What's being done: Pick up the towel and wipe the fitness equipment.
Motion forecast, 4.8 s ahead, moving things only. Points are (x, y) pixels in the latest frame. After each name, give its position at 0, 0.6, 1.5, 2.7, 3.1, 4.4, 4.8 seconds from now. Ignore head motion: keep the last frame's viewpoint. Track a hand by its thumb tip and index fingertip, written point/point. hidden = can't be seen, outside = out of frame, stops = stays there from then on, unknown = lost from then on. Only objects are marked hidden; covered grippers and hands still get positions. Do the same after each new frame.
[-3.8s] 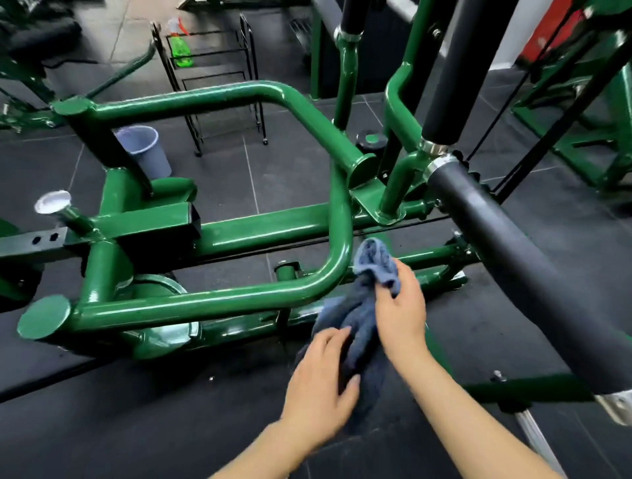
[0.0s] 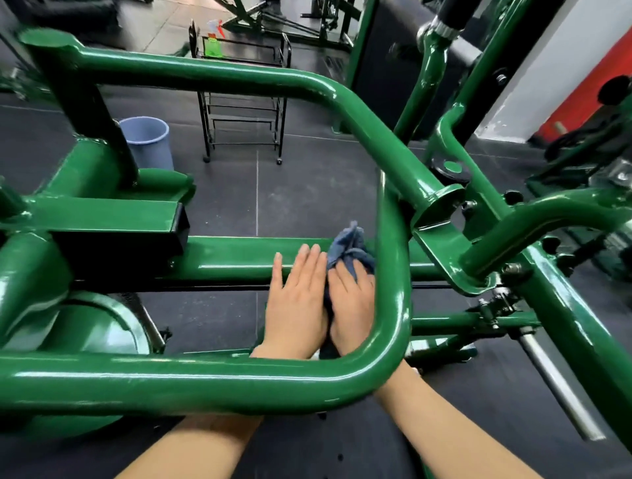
blue towel: (348, 255) (317, 268) (250, 249) (114, 275) (159, 276) outside outside
left hand: (313, 303)/(313, 264) (270, 298)/(267, 252) (223, 291)/(222, 259) (95, 305)/(95, 262) (162, 320)/(176, 284) (234, 470)/(245, 470) outside
right hand: (333, 294)/(326, 273) (291, 288)/(290, 263) (246, 276)/(259, 256) (109, 303)/(109, 292) (171, 305)/(175, 286) (266, 452)/(277, 460) (128, 445)/(136, 440)

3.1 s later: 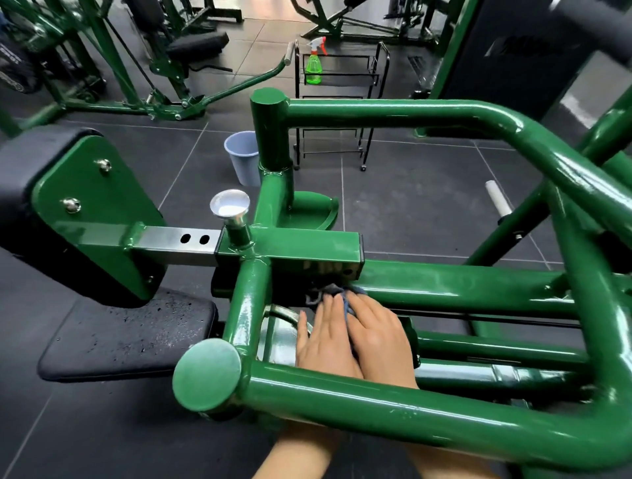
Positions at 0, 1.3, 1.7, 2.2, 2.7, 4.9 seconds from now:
blue towel: (331, 296) outside outside (291, 460) (287, 431) hidden
left hand: (343, 340)/(342, 304) outside outside (273, 408)/(284, 403) (281, 406)/(285, 405) unknown
right hand: (345, 326)/(342, 306) outside (368, 461)/(374, 458) (278, 396)/(281, 375) (290, 400)/(284, 382) unknown

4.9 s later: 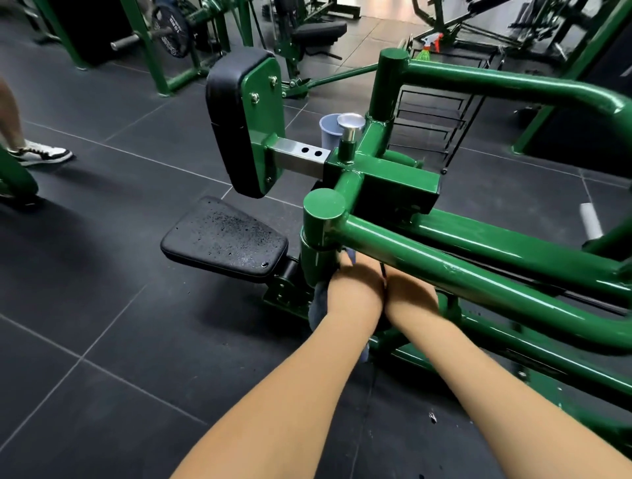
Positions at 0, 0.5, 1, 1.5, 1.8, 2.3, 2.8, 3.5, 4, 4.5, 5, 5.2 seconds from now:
blue towel: hidden (343, 315) (326, 268) (322, 247) (322, 262) (319, 273) (305, 277) (338, 181) (320, 253) (364, 315) (554, 21) (376, 239)

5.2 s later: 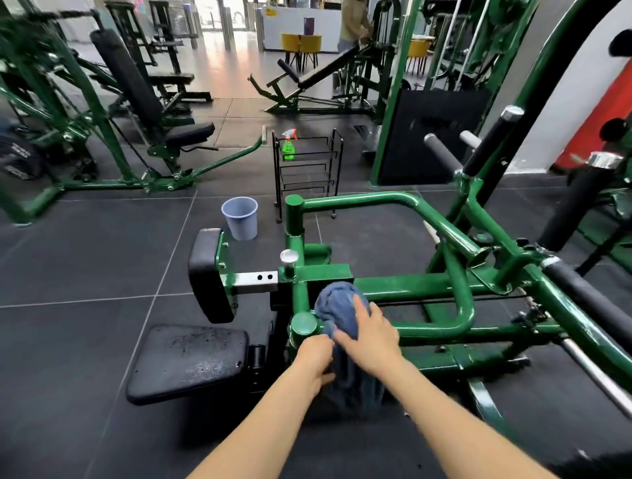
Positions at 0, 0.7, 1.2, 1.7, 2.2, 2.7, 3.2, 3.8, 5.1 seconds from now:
blue towel: (344, 336) (394, 354) (401, 340) (442, 308) (445, 280) (426, 310) (433, 279) (437, 282) (369, 311)
left hand: (332, 343)/(339, 340) (350, 367)/(345, 344) (369, 334)/(360, 307) (432, 351)/(409, 299) (416, 249)/(428, 241) (403, 348)/(387, 308) (414, 346)/(400, 307) (413, 344)/(401, 306) (327, 337)/(306, 294)
right hand: (333, 334)/(361, 295) (402, 342)/(400, 319) (430, 338)/(415, 320) (454, 261)/(460, 271) (445, 247)/(423, 261) (413, 321)/(439, 298) (441, 277)/(442, 262) (442, 283)/(452, 271) (365, 309)/(383, 312)

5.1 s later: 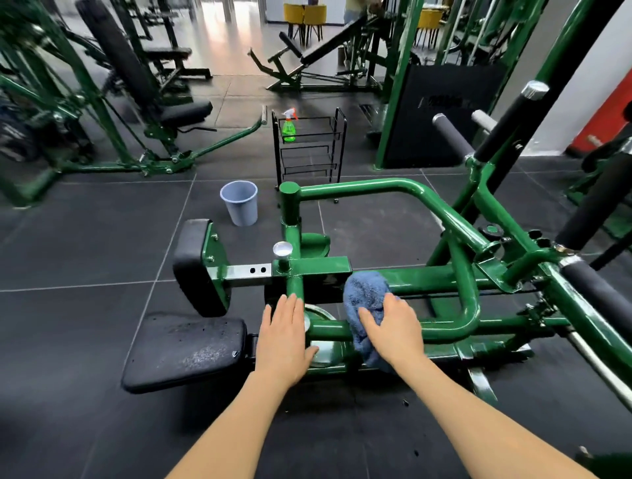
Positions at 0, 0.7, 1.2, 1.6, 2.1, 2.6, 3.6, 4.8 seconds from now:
blue towel: (365, 311) (279, 304) (301, 308) (313, 342) (345, 398) (382, 443) (374, 333) (379, 340)
left hand: (319, 339)/(297, 292) (294, 334)/(291, 326) (305, 365)/(282, 324) (292, 383)/(266, 358) (306, 406)/(303, 410) (365, 404)/(374, 417) (373, 363)/(359, 349) (370, 352)/(374, 344)
right hand: (361, 309)/(381, 312) (287, 301)/(296, 296) (300, 323)/(310, 315) (291, 376)/(303, 359) (348, 415)/(349, 399) (370, 408)/(370, 410) (373, 335)/(374, 322) (373, 333)/(375, 326)

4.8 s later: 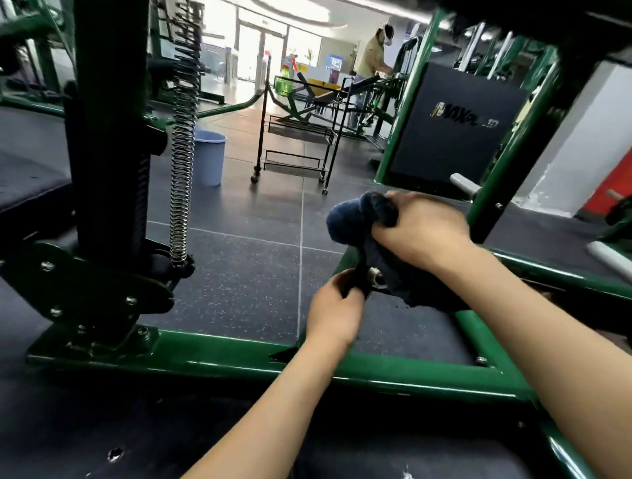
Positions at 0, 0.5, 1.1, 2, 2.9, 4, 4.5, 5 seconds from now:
blue towel: (385, 247) (407, 286) (394, 315) (399, 329) (434, 268) (482, 301) (521, 299) (530, 280)
left hand: (357, 285)/(368, 270) (353, 297)/(361, 287) (354, 284)/(361, 280) (357, 345)/(361, 334) (426, 325)/(418, 309) (467, 364)/(459, 318) (494, 367)/(494, 320) (523, 340)/(519, 296)
right hand: (375, 218)/(380, 210) (398, 298)/(417, 266) (397, 316)/(410, 280) (392, 348)/(379, 329) (430, 292)/(433, 255) (473, 337)/(477, 293) (511, 336)/(533, 294) (510, 316)/(518, 291)

